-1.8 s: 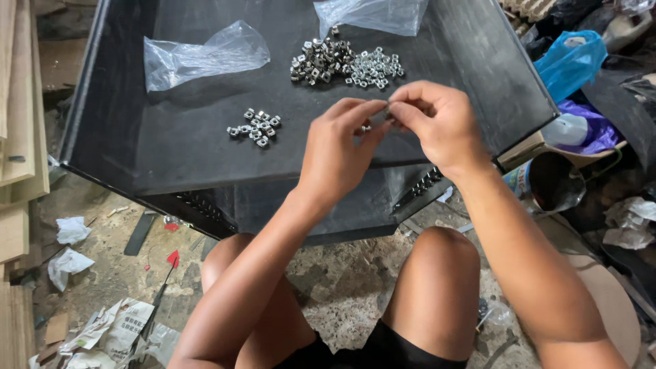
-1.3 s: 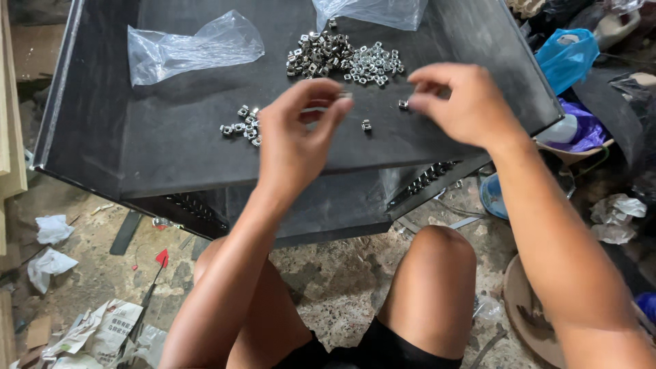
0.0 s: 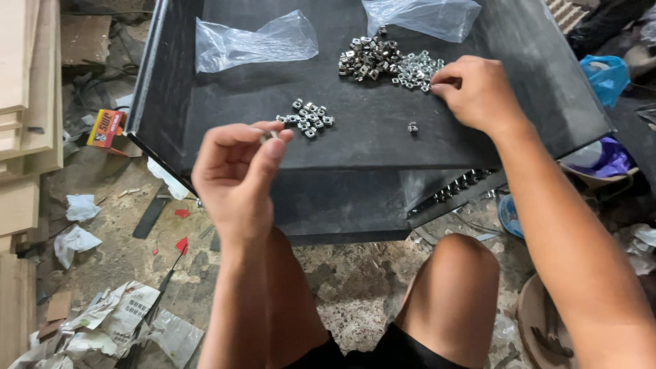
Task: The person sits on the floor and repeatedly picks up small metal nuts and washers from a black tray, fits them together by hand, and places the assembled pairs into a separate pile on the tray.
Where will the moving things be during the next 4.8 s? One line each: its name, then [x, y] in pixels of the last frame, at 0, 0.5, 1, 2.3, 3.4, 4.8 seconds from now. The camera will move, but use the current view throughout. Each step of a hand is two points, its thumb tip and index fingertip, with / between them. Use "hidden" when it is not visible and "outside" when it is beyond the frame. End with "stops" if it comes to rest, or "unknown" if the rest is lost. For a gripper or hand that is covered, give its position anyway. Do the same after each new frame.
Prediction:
square metal cage nut: [271, 135] [400, 182] [391, 174] [386, 181] hidden hidden
left hand: [277, 141]/[257, 140] [399, 189]/[397, 176] [389, 183]/[390, 171] [387, 186]/[386, 172] [355, 90]/[350, 95] [370, 88]/[372, 79]
right hand: [434, 86]/[433, 81] [428, 103]/[435, 109] [399, 172]/[401, 175] [388, 180]/[385, 175] [431, 88]/[430, 88] [446, 92]/[447, 93]

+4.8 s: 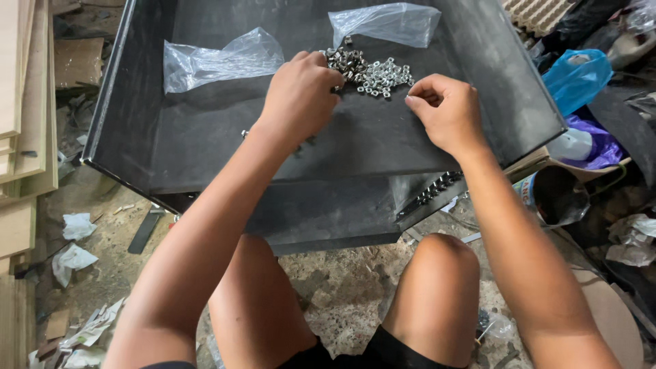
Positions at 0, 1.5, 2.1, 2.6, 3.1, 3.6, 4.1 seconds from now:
square metal cage nut: [335, 89] [399, 110] [391, 118] [346, 141] stops
left hand: [335, 99]/[336, 90] [398, 115]/[396, 114] [390, 116]/[387, 111] [324, 110]/[327, 104] [318, 83]/[319, 91] [319, 79]/[316, 79] [316, 80]/[322, 82]
right hand: [409, 98]/[410, 99] [405, 111]/[410, 115] [395, 119]/[396, 119] [363, 124]/[362, 110] [382, 95]/[385, 94] [396, 92]/[398, 91] [401, 92]/[403, 93]

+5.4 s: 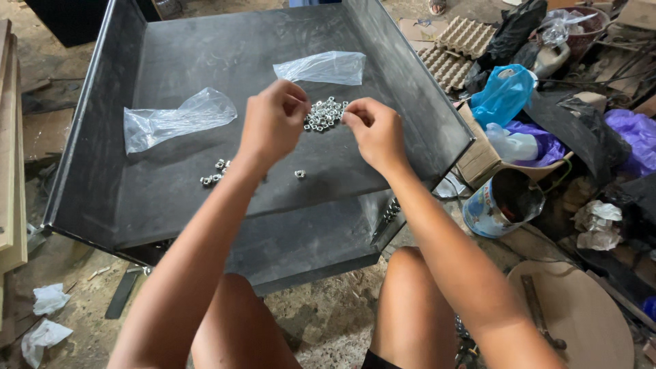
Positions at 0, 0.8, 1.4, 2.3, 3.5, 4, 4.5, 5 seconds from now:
square metal cage nut: hidden [339, 123] [336, 130] [327, 142] [319, 145] [318, 154] [321, 157] [323, 158]
left hand: [304, 107]/[305, 99] [333, 129]/[339, 118] [337, 134]/[337, 123] [327, 136]/[330, 131] [325, 146]/[323, 141] [319, 153]/[318, 147] [321, 156]/[323, 148] [321, 156]/[319, 152]
right hand: [345, 115]/[344, 111] [341, 124]/[340, 122] [342, 128]/[337, 130] [326, 141]/[326, 138] [314, 144]/[317, 145] [315, 155]/[316, 152] [319, 156]/[319, 155] [323, 159]/[321, 157]

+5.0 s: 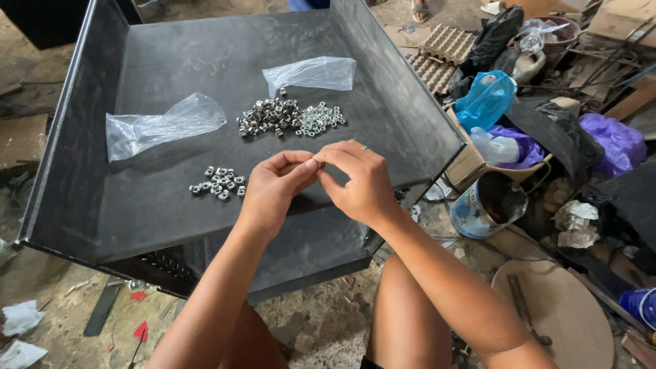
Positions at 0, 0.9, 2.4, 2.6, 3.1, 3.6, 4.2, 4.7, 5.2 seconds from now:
square metal cage nut: [318, 164] [310, 165] hidden [165, 172] stops
square metal cage nut: hidden hidden hidden hidden hidden [279, 160] [308, 173] [308, 179] [310, 187]
left hand: [315, 162]/[313, 158] [305, 162]/[307, 157] [210, 145]/[208, 137] [246, 138]/[247, 130] [230, 132]/[235, 113] [276, 167]/[288, 144] [300, 175]/[309, 167] [301, 178]/[312, 171] [307, 181]/[318, 176]
right hand: [318, 165]/[316, 163] [310, 165]/[308, 164] [339, 128]/[338, 122] [334, 133]/[334, 124] [335, 127]/[334, 124] [334, 130]/[333, 125] [314, 170]/[315, 168] [312, 175]/[319, 171] [321, 174]/[325, 175]

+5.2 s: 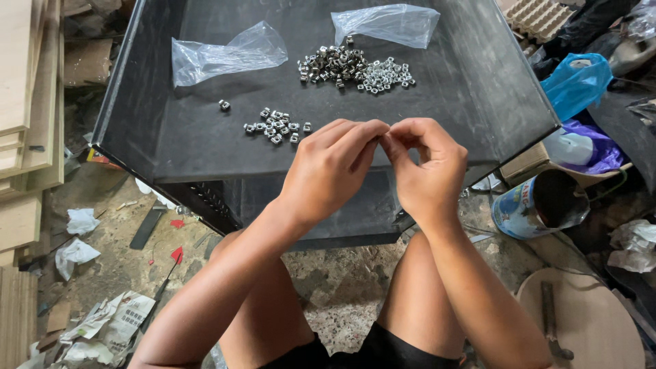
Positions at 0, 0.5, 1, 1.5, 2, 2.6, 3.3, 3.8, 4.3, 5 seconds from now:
square metal cage nut: [373, 141] [373, 149] [371, 147] [362, 149] hidden hidden hidden [312, 99] stops
square metal cage nut: hidden hidden hidden hidden hidden [332, 72] [378, 80] [398, 124] [391, 143] [368, 148]
left hand: [371, 134]/[386, 129] [366, 151]/[372, 142] [369, 150]/[375, 141] [356, 152]/[361, 143] [313, 120]/[311, 113] [338, 79]/[341, 70] [374, 90]/[372, 77] [396, 139]/[388, 127] [391, 152]/[383, 143] [360, 149]/[364, 138]
right hand: [384, 131]/[390, 132] [376, 143]/[374, 136] [374, 142]/[372, 137] [365, 145]/[362, 142] [400, 91]/[403, 80] [412, 84]/[412, 85] [407, 93]/[407, 89] [396, 131]/[400, 132] [393, 139]/[396, 147] [371, 150]/[373, 147]

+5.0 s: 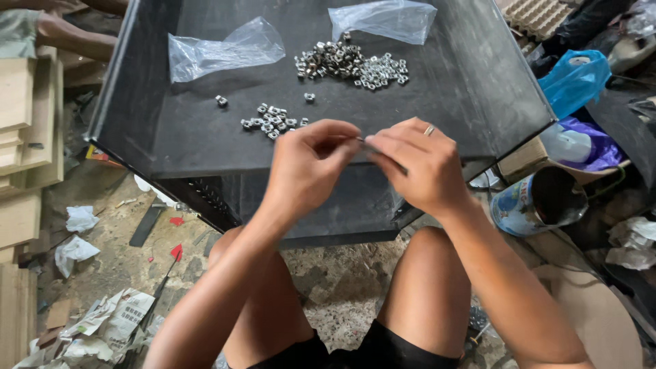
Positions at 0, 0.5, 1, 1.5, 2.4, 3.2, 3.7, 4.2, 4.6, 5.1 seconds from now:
square metal cage nut: [362, 142] [301, 115] [262, 98] [262, 97] [262, 97] [262, 97] [262, 97] hidden hidden hidden
square metal cage nut: hidden hidden hidden hidden [341, 91] [374, 122] [377, 128] [319, 101] [310, 102] [310, 106]
left hand: [356, 146]/[359, 134] [283, 128]/[295, 126] [261, 91]/[268, 85] [254, 87]/[264, 87] [339, 96]/[336, 90] [377, 131]/[373, 116] [375, 131]/[375, 120] [313, 99]/[321, 91] [305, 99]/[311, 100] [296, 91]/[305, 97]
right hand: [366, 146]/[369, 143] [401, 90]/[404, 78] [409, 88]/[416, 76] [399, 82]/[410, 75] [392, 86]/[393, 77] [375, 118]/[379, 120] [372, 126]/[380, 128] [395, 97]/[399, 88] [404, 85]/[409, 76] [396, 78]/[402, 76]

